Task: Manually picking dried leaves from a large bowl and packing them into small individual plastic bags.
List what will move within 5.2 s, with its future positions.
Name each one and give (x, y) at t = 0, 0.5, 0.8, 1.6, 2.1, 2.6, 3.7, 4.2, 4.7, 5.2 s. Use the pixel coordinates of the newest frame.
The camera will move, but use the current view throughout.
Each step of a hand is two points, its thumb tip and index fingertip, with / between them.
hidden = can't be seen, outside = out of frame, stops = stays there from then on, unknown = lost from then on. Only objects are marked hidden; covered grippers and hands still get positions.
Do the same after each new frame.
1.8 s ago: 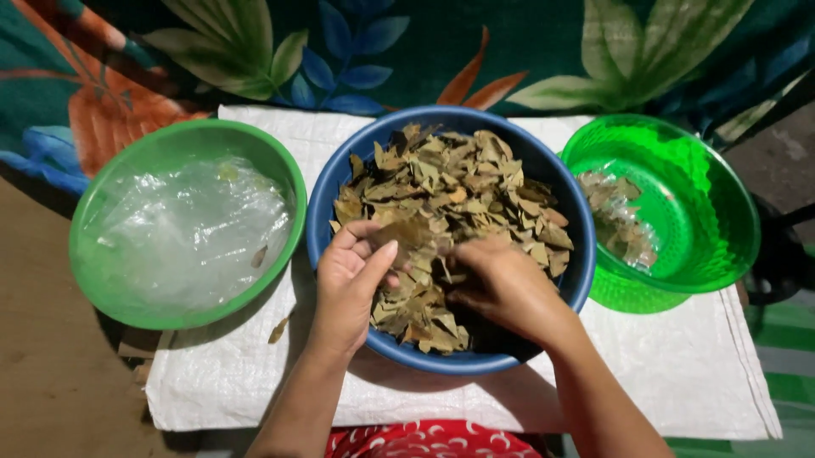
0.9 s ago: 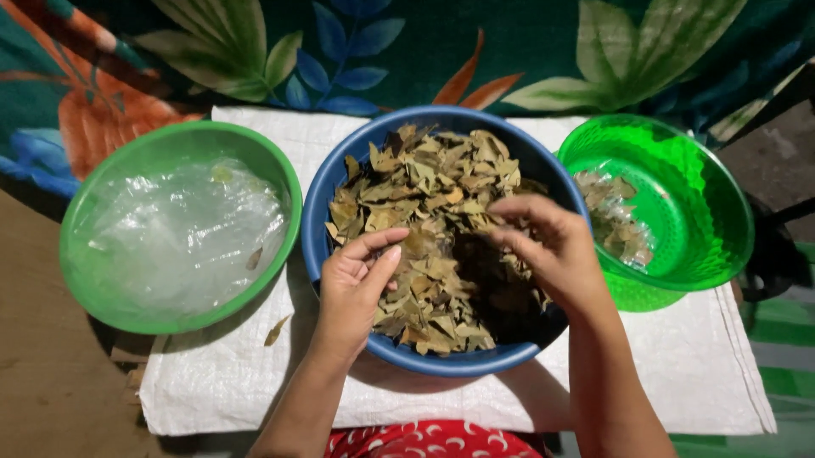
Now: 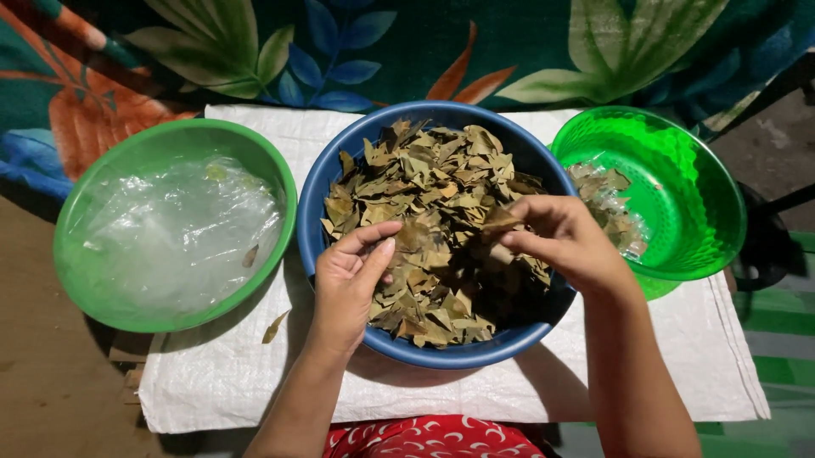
small clear plastic bag: (419, 237) (411, 240) (403, 231) (424, 226) (428, 231) (432, 238) (406, 217) (409, 220) (409, 222) (419, 219)
dried brown leaf: (502, 223) (477, 223) (470, 208) (475, 225) (449, 225) (445, 231) (459, 200) (465, 202) (446, 212) (433, 214)
left hand: (392, 244)/(398, 225) (399, 236)/(394, 218) (386, 218)/(383, 205) (415, 214)/(412, 222) (427, 228)/(440, 233) (450, 242)/(443, 240) (380, 201)/(380, 190) (376, 202)/(382, 205) (383, 204)/(387, 211) (412, 224)/(412, 207)
right hand: (496, 247)/(497, 241) (472, 238)/(469, 230) (467, 222)/(470, 230) (491, 227)/(483, 227) (450, 236)/(451, 227) (454, 235)/(457, 224) (468, 200)/(473, 184) (481, 205)/(486, 192) (456, 211)/(464, 208) (438, 221)/(451, 212)

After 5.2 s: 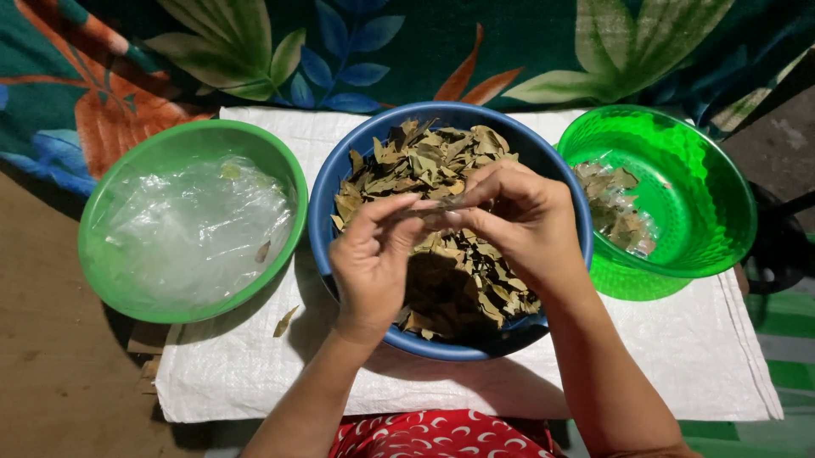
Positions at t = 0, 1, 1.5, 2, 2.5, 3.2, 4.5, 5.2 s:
small clear plastic bag: (427, 211) (444, 274) (449, 294) (448, 283) (375, 234) (404, 245) (415, 258) (418, 232)
small dried leaf: hidden hidden hidden hidden hidden (461, 199) (428, 243) hidden
left hand: (420, 215)/(420, 200) (469, 300)/(445, 215) (461, 306)/(467, 292) (443, 293)/(452, 285) (377, 242)/(380, 230) (386, 241)/(400, 237) (397, 251)/(417, 251) (412, 252)/(417, 228)
right hand: (445, 213)/(458, 205) (455, 280)/(459, 261) (453, 304)/(469, 290) (463, 287)/(461, 282) (454, 270)/(439, 242) (469, 208)/(463, 197) (437, 244)/(436, 241) (451, 241)/(429, 237)

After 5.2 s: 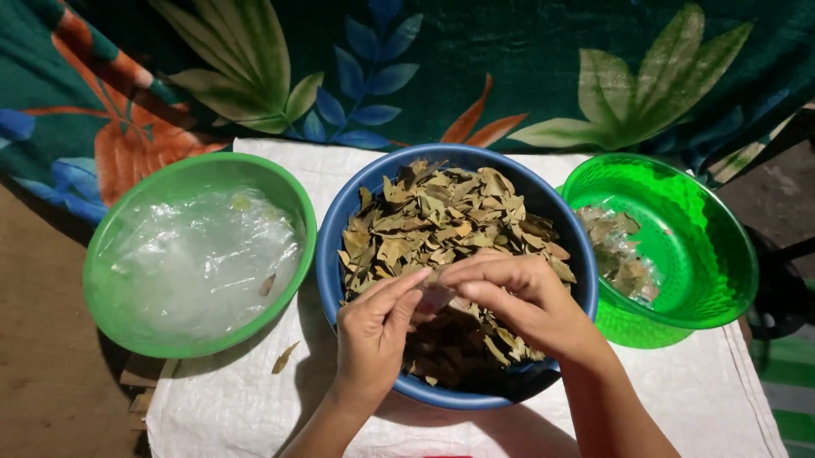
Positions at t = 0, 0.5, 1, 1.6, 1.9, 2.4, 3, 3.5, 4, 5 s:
small clear plastic bag: (434, 288) (451, 304) (456, 309) (623, 263) (617, 254) (619, 262) hidden hidden hidden hidden
dried olive-brown leaf: hidden hidden hidden hidden hidden hidden hidden hidden (510, 241) (492, 256)
left hand: (421, 296)/(426, 273) (450, 322)/(444, 285) (448, 325)/(442, 282) (392, 331)/(388, 307) (408, 326)/(406, 304) (410, 326)/(410, 304) (419, 288)/(431, 278) (388, 264)/(402, 260) (321, 263)/(327, 250) (190, 226)/(183, 210)
right hand: (461, 289)/(439, 284) (453, 312)/(441, 306) (446, 326)/(457, 277) (670, 276)/(636, 236) (615, 245)/(613, 228) (484, 333)/(428, 291) (508, 280)/(489, 243) (461, 267)/(465, 256) (514, 244)/(525, 220) (497, 258)/(496, 241)

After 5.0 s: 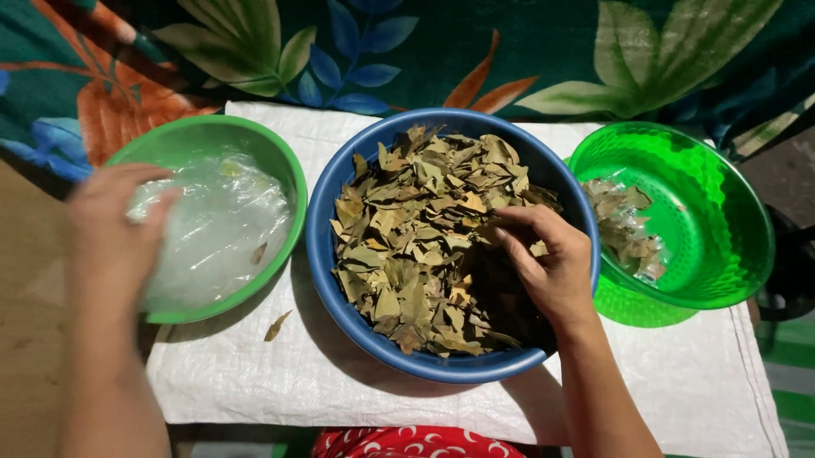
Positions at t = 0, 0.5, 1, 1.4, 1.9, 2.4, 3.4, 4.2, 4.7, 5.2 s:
small clear plastic bag: hidden (244, 212) (231, 187) (307, 189) (446, 238) (461, 252) (460, 258) (464, 256) (476, 252) (479, 268)
dried olive-brown leaf: (492, 230) (486, 236) (489, 237) (486, 232) (476, 231) (516, 218) (478, 243) (469, 254) (482, 252) hidden
left hand: (177, 193)/(168, 176) (258, 250)/(269, 224) (220, 163)/(210, 157) (297, 150)/(298, 149) (441, 230)/(425, 207) (447, 239)/(446, 236) (452, 254)/(464, 246) (454, 264)/(441, 195) (462, 268)/(457, 195) (474, 273)/(475, 220)
right hand: (497, 232)/(496, 214) (491, 231)/(489, 218) (495, 229)/(491, 216) (495, 234)/(494, 225) (484, 236)/(488, 228) (532, 219)/(539, 209) (481, 259)/(482, 253) (490, 270)/(494, 208) (508, 248)/(504, 228) (479, 265)/(493, 259)

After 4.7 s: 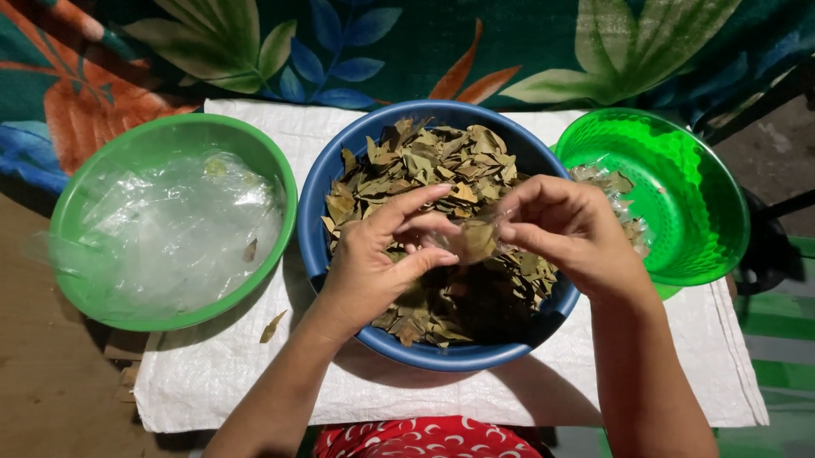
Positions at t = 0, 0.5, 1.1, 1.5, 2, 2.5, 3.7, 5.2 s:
small clear plastic bag: (469, 240) (472, 255) (427, 242) (435, 246) (430, 258) (421, 251) (415, 253) (447, 244)
dried brown leaf: hidden hidden hidden (497, 210) (466, 240) (493, 204) (480, 199) (458, 241)
left hand: (456, 256)/(449, 184) (467, 261)/(467, 208) (409, 243)/(405, 199) (418, 241)/(420, 212) (431, 247)/(426, 226) (414, 223)/(418, 212) (411, 226)/(414, 225) (451, 258)/(435, 206)
right hand: (499, 234)/(495, 215) (472, 253)/(485, 246) (459, 249)/(456, 245) (498, 226)/(490, 176) (460, 250)/(465, 240) (488, 212)/(497, 195) (484, 201)/(495, 199) (457, 259)/(466, 251)

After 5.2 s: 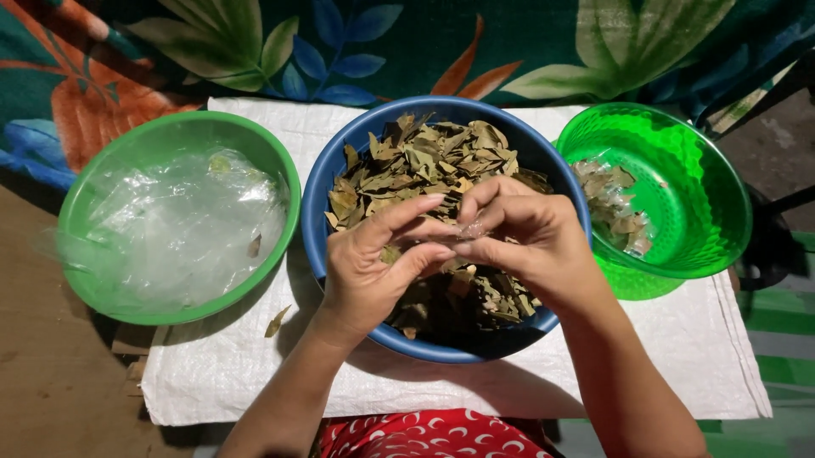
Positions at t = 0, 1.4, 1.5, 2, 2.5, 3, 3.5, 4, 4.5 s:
small clear plastic bag: (448, 237) (458, 258) (458, 260) (447, 234) (411, 228) (436, 244) (444, 255) (426, 255) (435, 252)
dried pale green leaf: hidden hidden hidden hidden (469, 234) (469, 228) (444, 243) hidden hidden
dried pale green leaf: hidden hidden hidden hidden hidden hidden hidden (483, 198) (461, 216)
left hand: (452, 250)/(436, 198) (456, 270)/(450, 194) (460, 272)/(452, 194) (434, 247)/(425, 199) (415, 237)/(414, 215) (435, 256)/(434, 251) (447, 263)/(443, 261) (430, 251)/(432, 262) (429, 250)/(435, 266)
right hand: (458, 251)/(467, 243) (471, 265)/(468, 251) (476, 254)/(472, 250) (492, 239)/(477, 225) (474, 217)/(468, 207) (479, 210)/(482, 198) (458, 239)/(457, 226) (499, 195)/(503, 182) (476, 209)/(481, 196)

